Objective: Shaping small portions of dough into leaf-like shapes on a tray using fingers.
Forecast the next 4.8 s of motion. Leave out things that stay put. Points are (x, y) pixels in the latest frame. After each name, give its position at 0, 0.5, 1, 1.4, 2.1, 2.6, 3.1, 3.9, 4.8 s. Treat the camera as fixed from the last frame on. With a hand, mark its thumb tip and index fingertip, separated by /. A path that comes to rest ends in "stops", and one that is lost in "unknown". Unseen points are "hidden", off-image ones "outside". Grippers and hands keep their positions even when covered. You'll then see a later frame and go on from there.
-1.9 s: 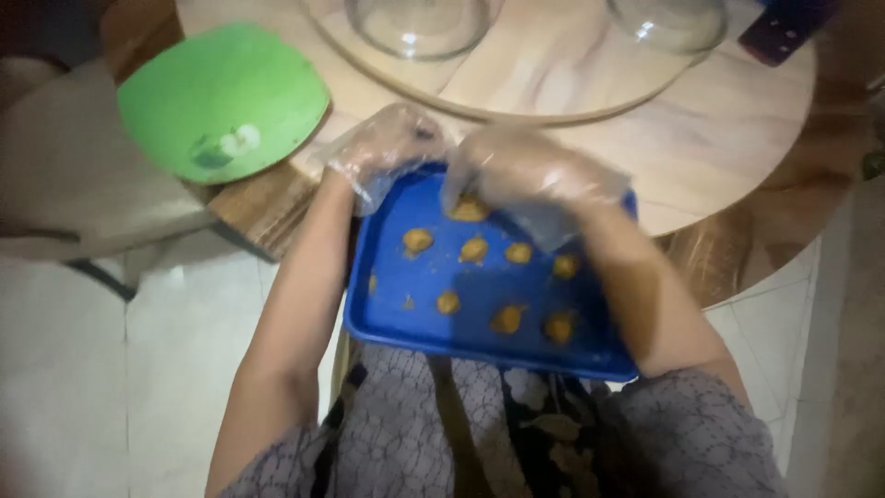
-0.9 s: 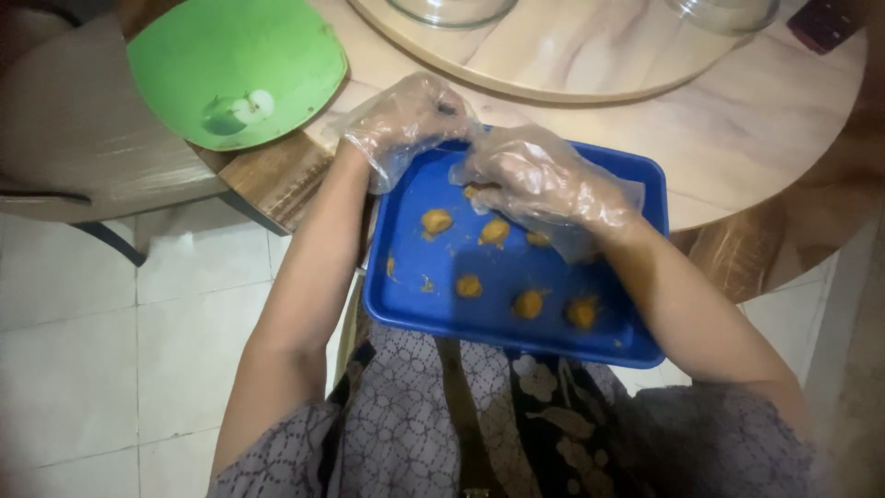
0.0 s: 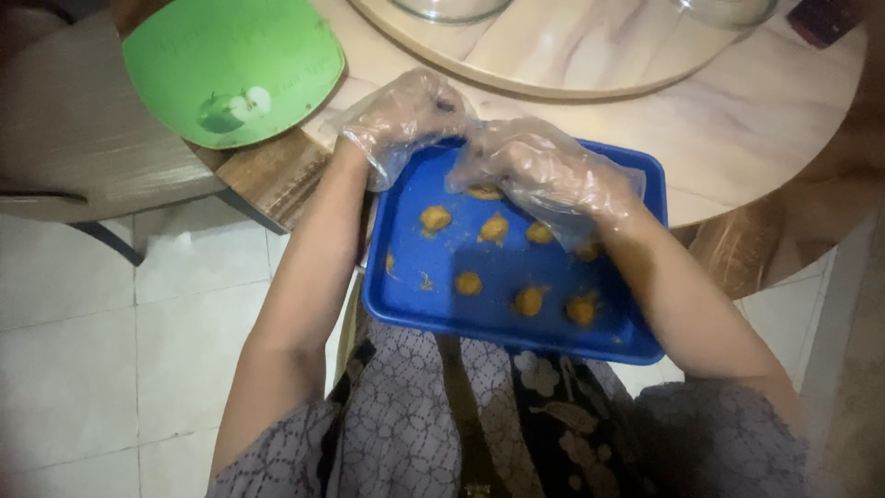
left hand: (476, 129)/(459, 139) (477, 128)/(462, 138) (481, 131)/(465, 141) (474, 130)/(454, 144) (481, 131)/(474, 137) (487, 130)/(478, 137) (485, 129)/(472, 140) (485, 133)/(472, 137) (480, 131)/(458, 143)
right hand: (465, 173)/(453, 174) (494, 176)/(471, 198) (494, 169)/(472, 181) (468, 171)/(456, 168) (507, 153)/(496, 173) (527, 133)/(492, 165) (550, 159)/(493, 161) (502, 195)/(501, 174) (463, 188)/(459, 175)

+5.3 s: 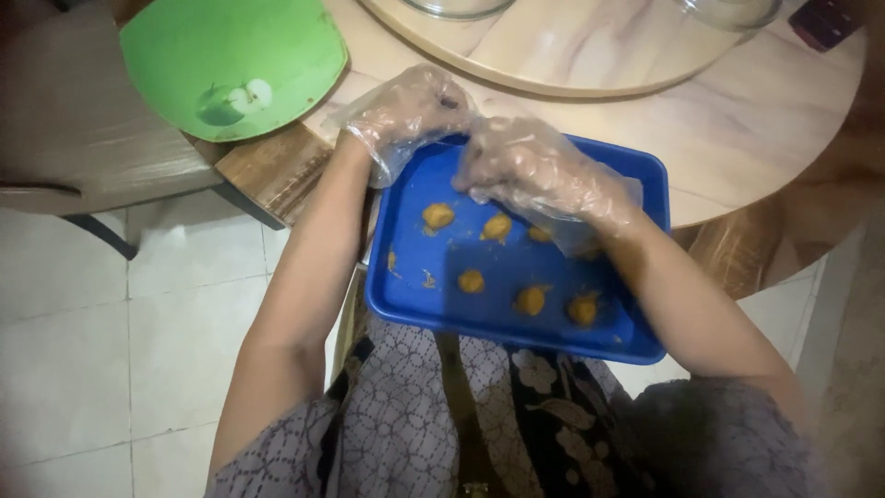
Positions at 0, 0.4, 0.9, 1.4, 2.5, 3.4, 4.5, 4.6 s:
left hand: (483, 124)/(459, 137) (486, 128)/(472, 133) (491, 126)/(480, 133) (491, 127)/(483, 133) (486, 132)/(473, 139) (484, 124)/(461, 138) (488, 129)/(452, 142) (487, 127)/(464, 139)
right hand: (473, 177)/(465, 182) (504, 160)/(481, 163) (538, 178)/(496, 177) (526, 174)/(512, 185) (512, 139)/(492, 161) (465, 198)/(472, 181) (524, 160)/(486, 175) (514, 156)/(490, 178)

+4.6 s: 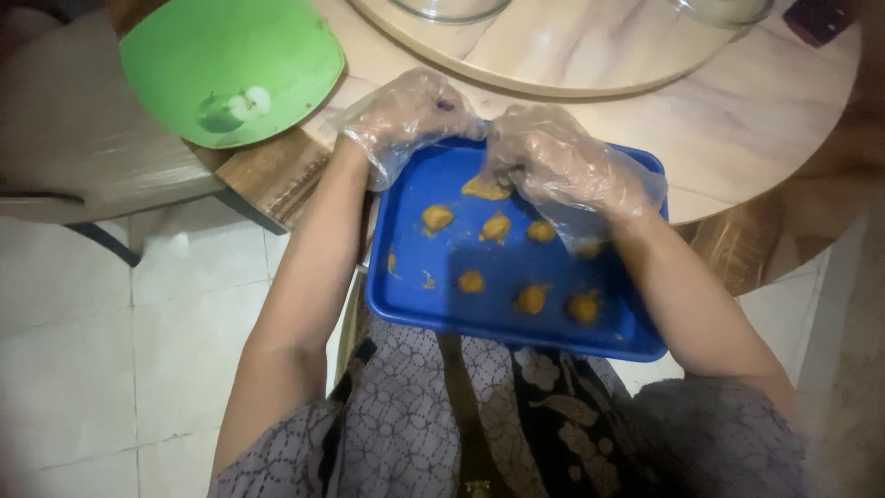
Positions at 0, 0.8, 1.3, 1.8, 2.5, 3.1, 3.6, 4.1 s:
right hand: (512, 157)/(488, 178) (533, 165)/(509, 175) (524, 169)/(501, 187) (482, 179)/(474, 185) (465, 190)/(458, 170) (517, 106)/(521, 120) (532, 153)/(508, 169) (531, 115)/(506, 133)

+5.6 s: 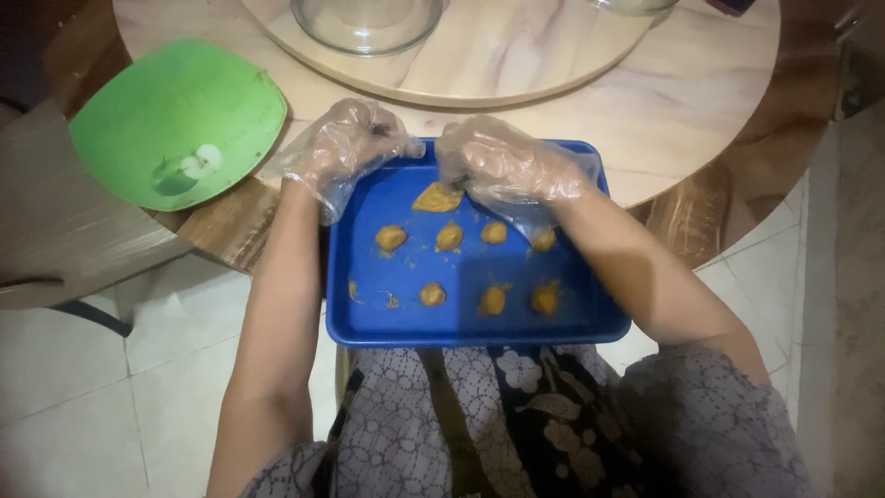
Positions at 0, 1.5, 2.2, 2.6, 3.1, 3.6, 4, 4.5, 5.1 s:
left hand: (419, 147)/(411, 154) (421, 154)/(408, 159) (418, 147)/(413, 152) (419, 148)/(410, 149) (425, 152)/(415, 154) (416, 158)/(406, 160) (418, 157)/(410, 157) (412, 152)/(401, 156) (417, 139)/(391, 151)
right hand: (455, 163)/(438, 183) (448, 153)/(441, 177) (434, 166)/(424, 181) (396, 270)/(368, 230) (389, 264)/(377, 247) (700, 3)/outside (438, 166)/(408, 166) (396, 232)/(370, 238) (373, 234)/(401, 238)

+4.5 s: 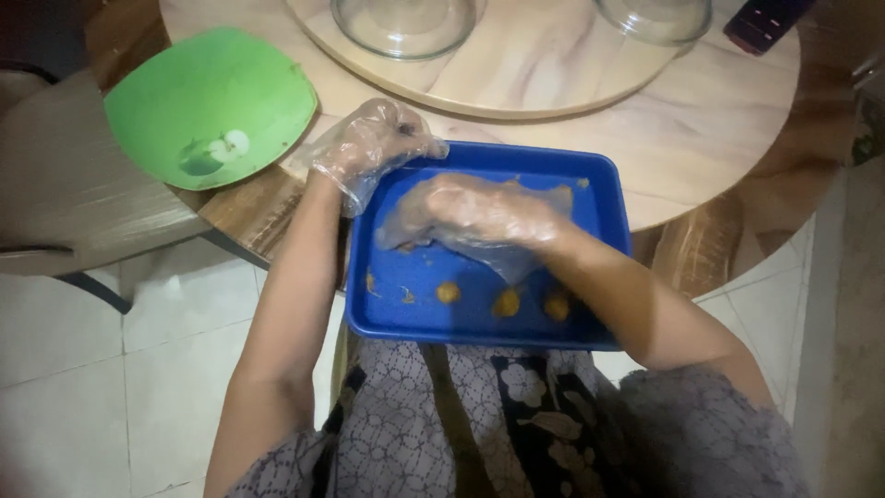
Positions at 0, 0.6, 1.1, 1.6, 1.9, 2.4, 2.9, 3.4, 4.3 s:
left hand: (436, 157)/(425, 159) (443, 144)/(416, 153) (441, 158)/(423, 163) (455, 155)/(436, 161) (452, 150)/(429, 158) (446, 149)/(422, 158) stops
right hand: (421, 230)/(394, 234) (395, 231)/(422, 238) (428, 231)/(400, 258) (400, 238)/(441, 246) (390, 246)/(386, 237) (397, 227)/(439, 228) (419, 220)/(423, 226) (406, 228)/(430, 241) (388, 248)/(379, 253)

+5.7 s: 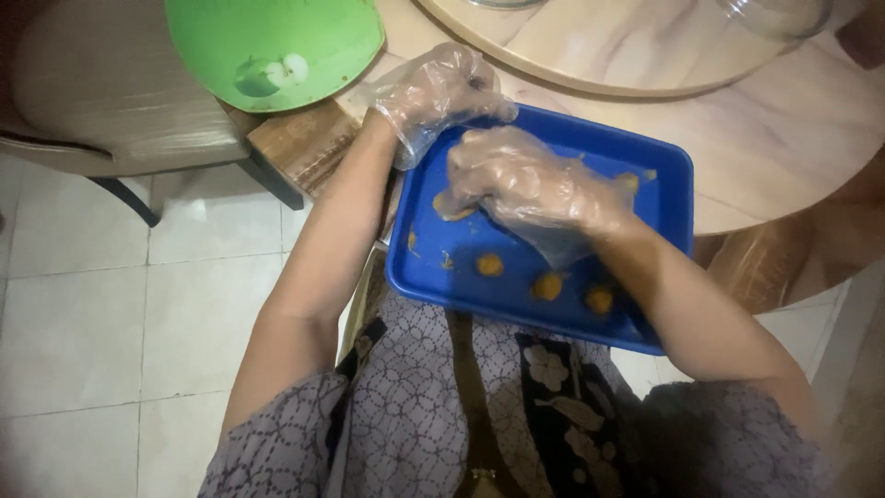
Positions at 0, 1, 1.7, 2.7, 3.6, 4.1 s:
left hand: (519, 111)/(464, 110) (518, 110)/(466, 110) (503, 102)/(476, 117) (494, 106)/(484, 118) (514, 100)/(484, 116) (519, 108)/(477, 113)
right hand: (448, 207)/(448, 213) (442, 219)/(469, 205) (454, 174)/(451, 194) (453, 177)/(446, 190) (490, 198)/(482, 189) (467, 206)/(477, 192)

